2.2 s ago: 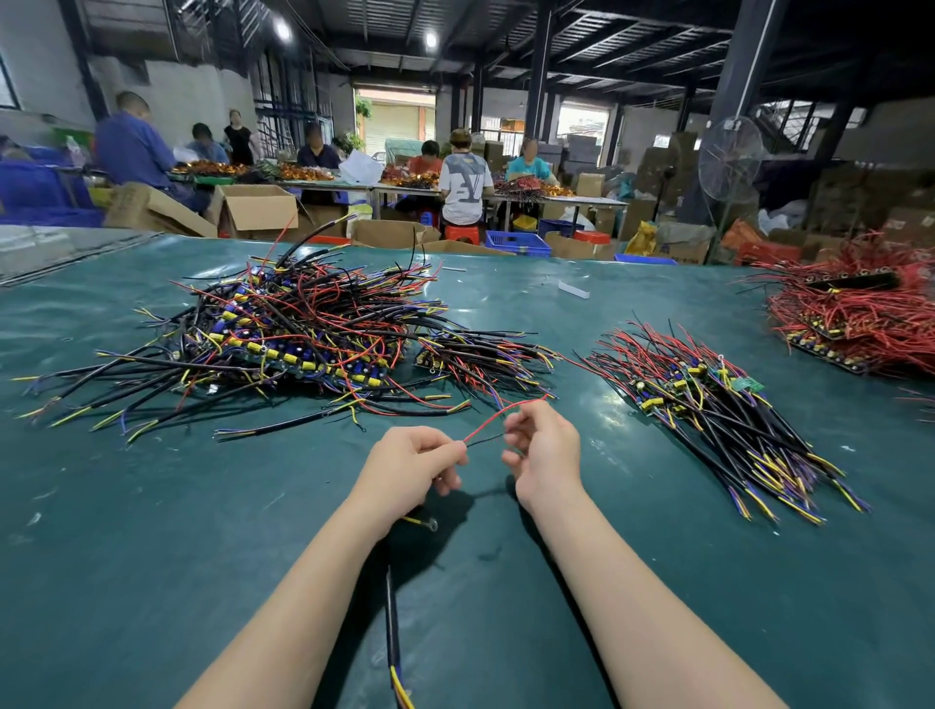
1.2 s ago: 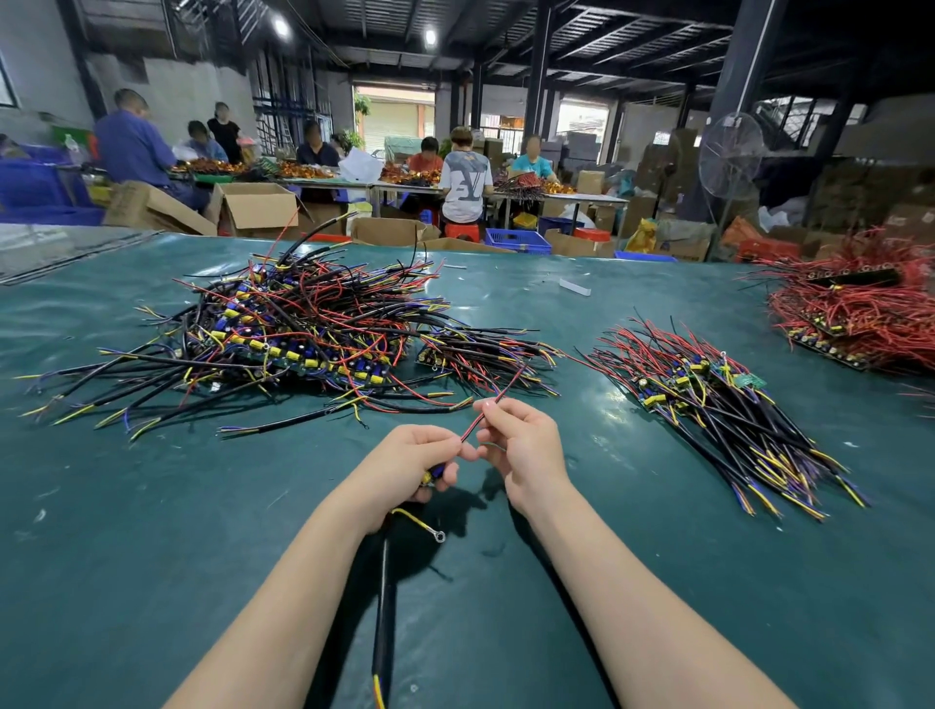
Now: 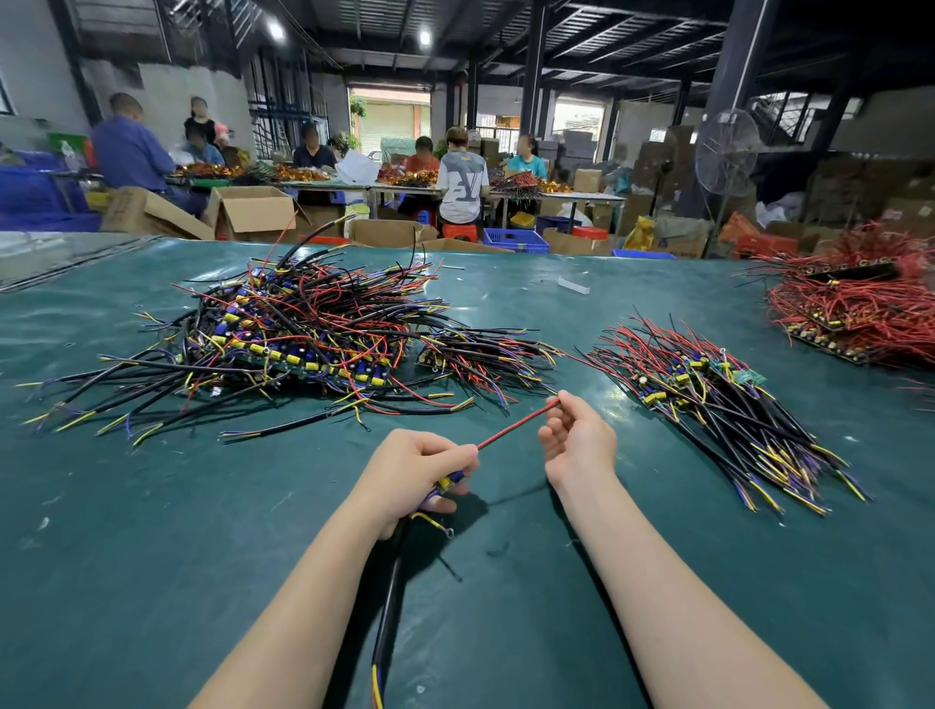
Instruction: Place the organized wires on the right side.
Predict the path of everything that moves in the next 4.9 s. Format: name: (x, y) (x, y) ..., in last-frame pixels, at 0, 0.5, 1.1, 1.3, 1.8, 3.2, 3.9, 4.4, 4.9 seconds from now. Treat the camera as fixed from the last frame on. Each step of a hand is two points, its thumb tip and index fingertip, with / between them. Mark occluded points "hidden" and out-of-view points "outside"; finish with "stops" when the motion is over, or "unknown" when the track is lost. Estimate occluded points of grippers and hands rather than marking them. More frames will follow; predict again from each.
small circuit board with red and black wires: (450, 479) (438, 458) (455, 451) (458, 455) (463, 463) (454, 476) (453, 479) (452, 482) (401, 422)
left hand: (474, 449)/(474, 474) (452, 423)/(462, 439) (453, 449)/(463, 437) (456, 454)/(466, 439) (460, 465)/(472, 452) (473, 457)/(487, 466) (471, 457)/(483, 465) (471, 463)/(487, 470) (405, 404)/(398, 410)
right hand: (554, 392)/(553, 396) (451, 414)/(452, 427) (455, 423)/(452, 430) (458, 417)/(460, 427) (493, 407)/(499, 402) (562, 378)/(557, 384) (491, 402)/(493, 406) (558, 379)/(539, 387) (420, 443)/(404, 468)

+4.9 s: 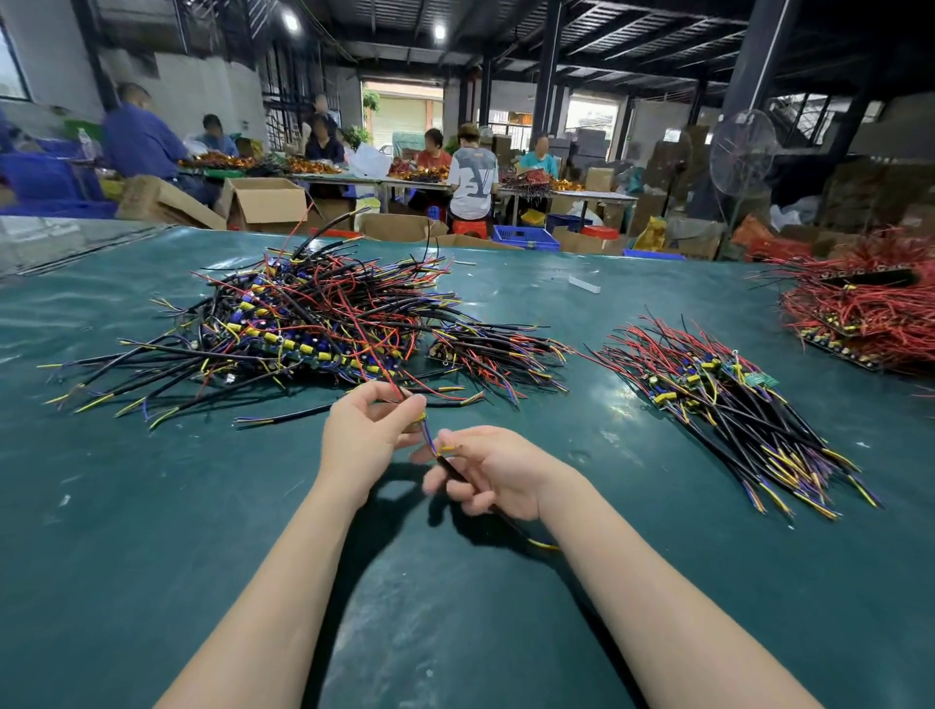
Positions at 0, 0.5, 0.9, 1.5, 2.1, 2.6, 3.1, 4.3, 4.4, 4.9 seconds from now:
small circuit board with red and black wires: (413, 414) (389, 390) (404, 385) (390, 383) (324, 375) (304, 377) (312, 378) (474, 440) (490, 451) (487, 422)
left hand: (418, 395)/(411, 401) (386, 369)/(383, 380) (399, 363)/(401, 377) (400, 371)/(391, 381) (337, 366)/(325, 369) (322, 368)/(308, 369) (325, 369)/(296, 373) (474, 466)/(461, 443) (478, 477)/(473, 456) (466, 437)/(459, 411)
right hand: (432, 435)/(416, 459) (434, 417)/(417, 424) (439, 402)/(444, 437) (428, 428)/(416, 435) (416, 449)/(406, 475) (418, 469)/(429, 488) (408, 467)/(449, 470) (465, 404)/(455, 418) (470, 409)/(461, 421) (487, 405)/(486, 407)

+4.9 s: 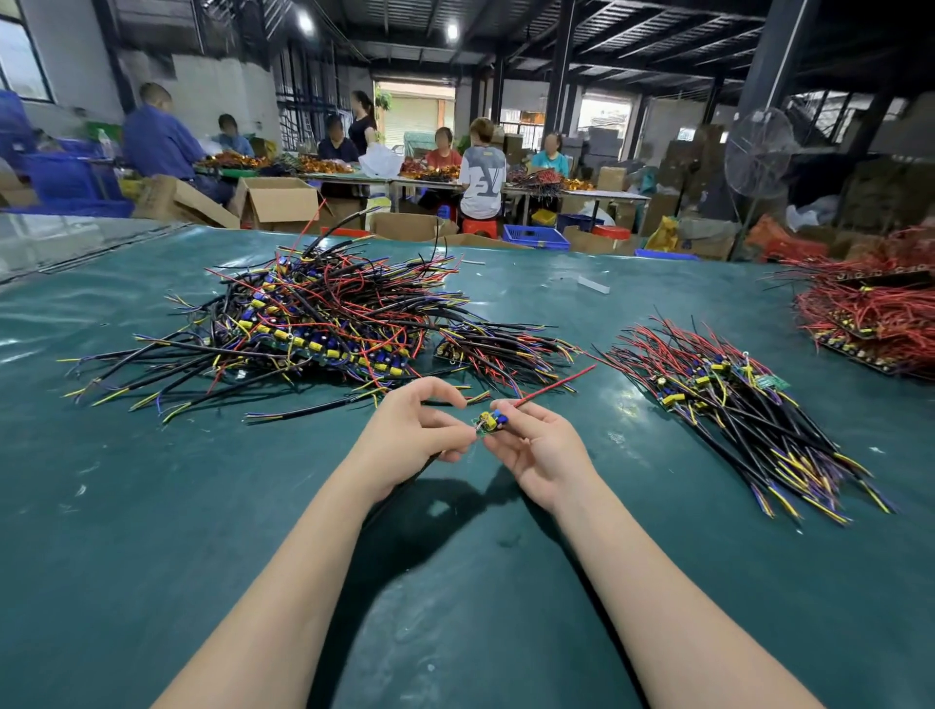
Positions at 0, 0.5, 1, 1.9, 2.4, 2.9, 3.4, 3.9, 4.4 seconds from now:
small circuit board with red and black wires: (491, 421) (486, 422) (488, 421) (499, 435) (511, 469) (488, 419) (479, 407) (496, 401) (494, 385)
left hand: (470, 435)/(463, 409) (479, 432)/(474, 440) (481, 434)/(473, 453) (471, 437)/(463, 468) (500, 479)/(469, 514) (476, 428)/(461, 468) (472, 416)/(457, 449) (489, 415)/(487, 448) (468, 415)/(491, 416)
right hand: (492, 404)/(490, 406) (487, 403)/(488, 407) (492, 408)/(489, 404) (584, 392)/(590, 392) (604, 401)/(597, 403) (554, 379)/(521, 401) (470, 401)/(470, 399) (498, 391)/(491, 396) (494, 391)/(498, 396)

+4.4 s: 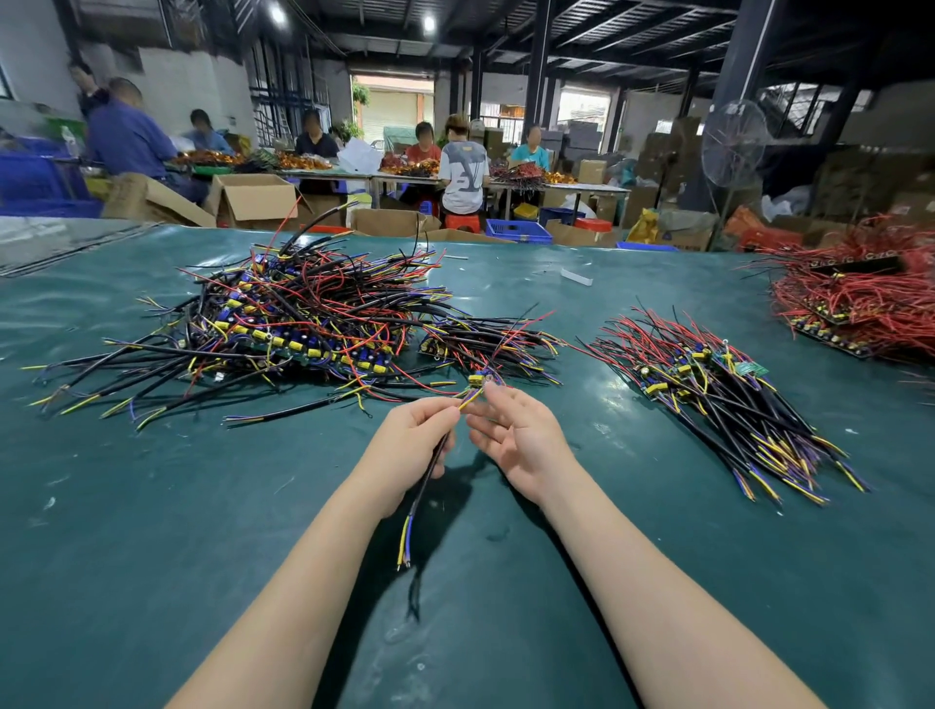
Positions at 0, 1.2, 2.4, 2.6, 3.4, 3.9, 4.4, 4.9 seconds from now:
small circuit board with red and black wires: (479, 380) (482, 400) (574, 378) (574, 380) (552, 366) (427, 417) (400, 441) (403, 442)
left hand: (454, 411)/(477, 411) (460, 419)/(483, 421) (483, 461)/(485, 483) (503, 461)/(506, 486) (542, 509)/(520, 546) (414, 391)/(416, 398) (310, 371)/(293, 372) (278, 365)/(274, 382)
right hand: (479, 385)/(484, 391) (477, 403)/(481, 402) (551, 380)/(548, 390) (552, 381)/(547, 390) (540, 371)/(535, 389) (431, 424)/(459, 451) (407, 447)/(443, 469) (413, 448)/(450, 468)

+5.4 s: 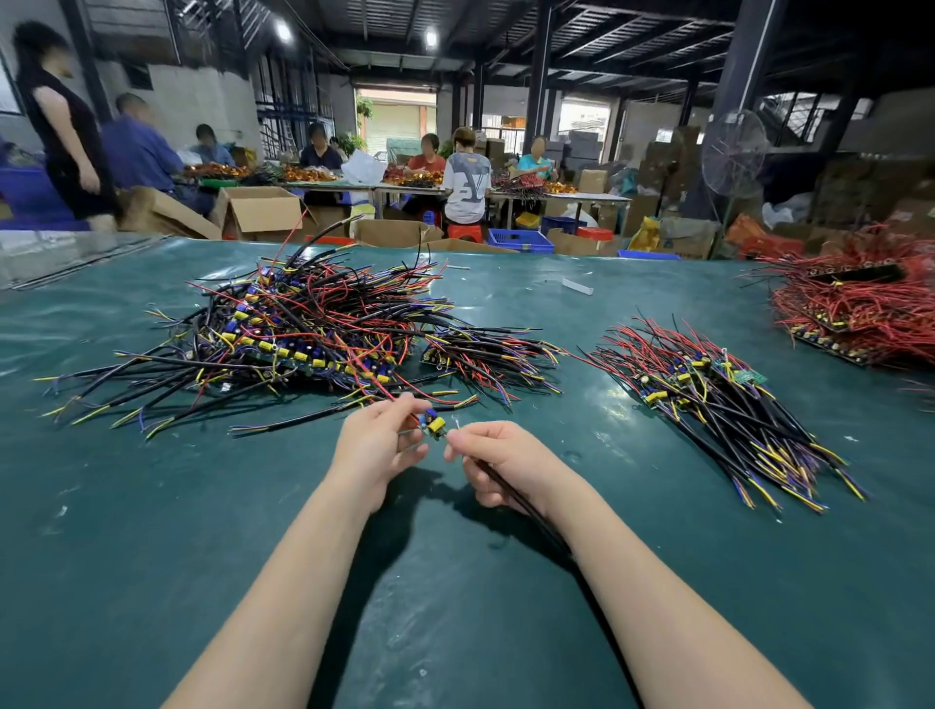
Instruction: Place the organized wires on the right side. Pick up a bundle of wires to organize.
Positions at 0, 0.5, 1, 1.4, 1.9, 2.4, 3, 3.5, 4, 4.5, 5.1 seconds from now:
small circuit board with red and black wires: (434, 424) (412, 402) (656, 366) hidden hidden hidden hidden hidden hidden hidden hidden
bundle of wired circuit boards: (479, 354) (479, 354) (479, 354) (479, 354) (479, 354) (479, 354) (479, 354) (479, 354) (478, 353) (546, 392) (554, 392)
left hand: (409, 389)/(430, 404) (357, 378)/(396, 380) (392, 381)/(408, 387) (433, 419)/(444, 425) (331, 427)/(307, 389) (370, 446)/(369, 450) (368, 408)/(338, 393) (363, 412)/(357, 441) (361, 405)/(361, 406) (417, 414)/(408, 397) (517, 380)/(515, 399)
right hand: (442, 435)/(453, 460) (458, 439)/(457, 443) (663, 386)/(662, 382) (634, 411)/(636, 398) (521, 430)/(505, 429) (502, 437)/(484, 439) (494, 445)/(477, 446) (497, 432)/(487, 416) (500, 387)/(498, 392) (638, 366)/(626, 374) (546, 400)/(543, 381)

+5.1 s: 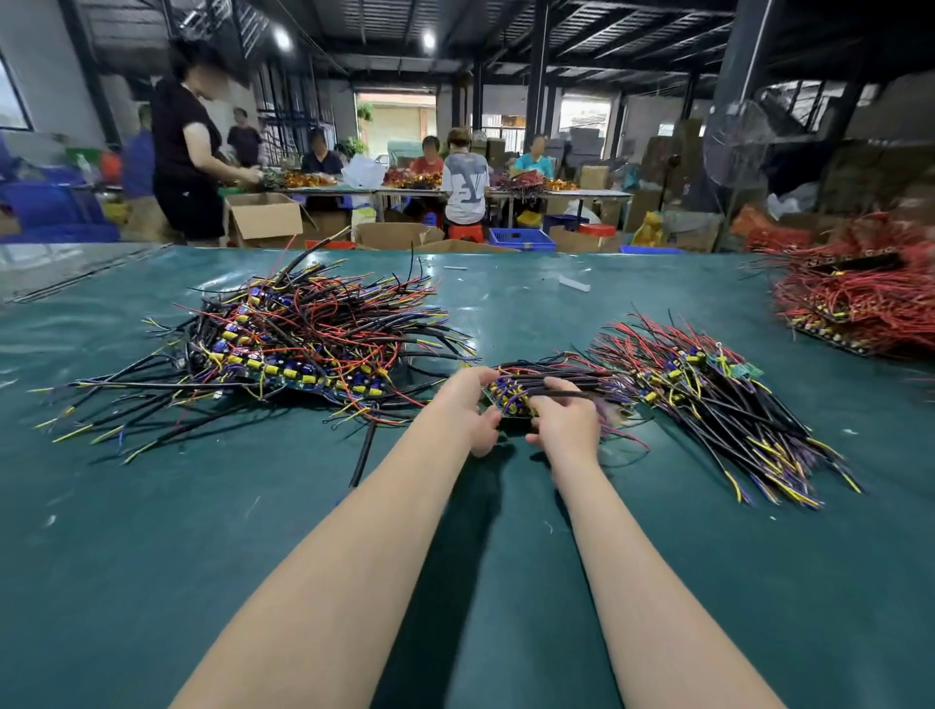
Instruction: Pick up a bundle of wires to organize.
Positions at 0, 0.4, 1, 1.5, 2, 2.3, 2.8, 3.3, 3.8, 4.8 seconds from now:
bundle of wired circuit boards: (541, 392) (513, 400) (412, 404) (413, 368) (472, 369) (425, 411) (442, 418) (445, 419) (440, 419) (382, 392)
left hand: (505, 380)/(503, 399) (488, 391)/(479, 388) (373, 425)/(392, 406) (355, 375)/(401, 365) (343, 375)/(368, 396) (430, 402)/(443, 404) (463, 417)/(452, 408) (462, 424)/(442, 405) (452, 432)/(449, 414) (385, 384)/(398, 382)
right hand: (535, 400)/(532, 381) (528, 417)/(504, 385) (460, 450)/(442, 426) (416, 443)/(398, 424) (505, 403)/(486, 387) (464, 433)/(452, 412) (479, 365)/(458, 398) (481, 372)/(457, 399) (484, 367)/(436, 387) (525, 362)/(443, 377)

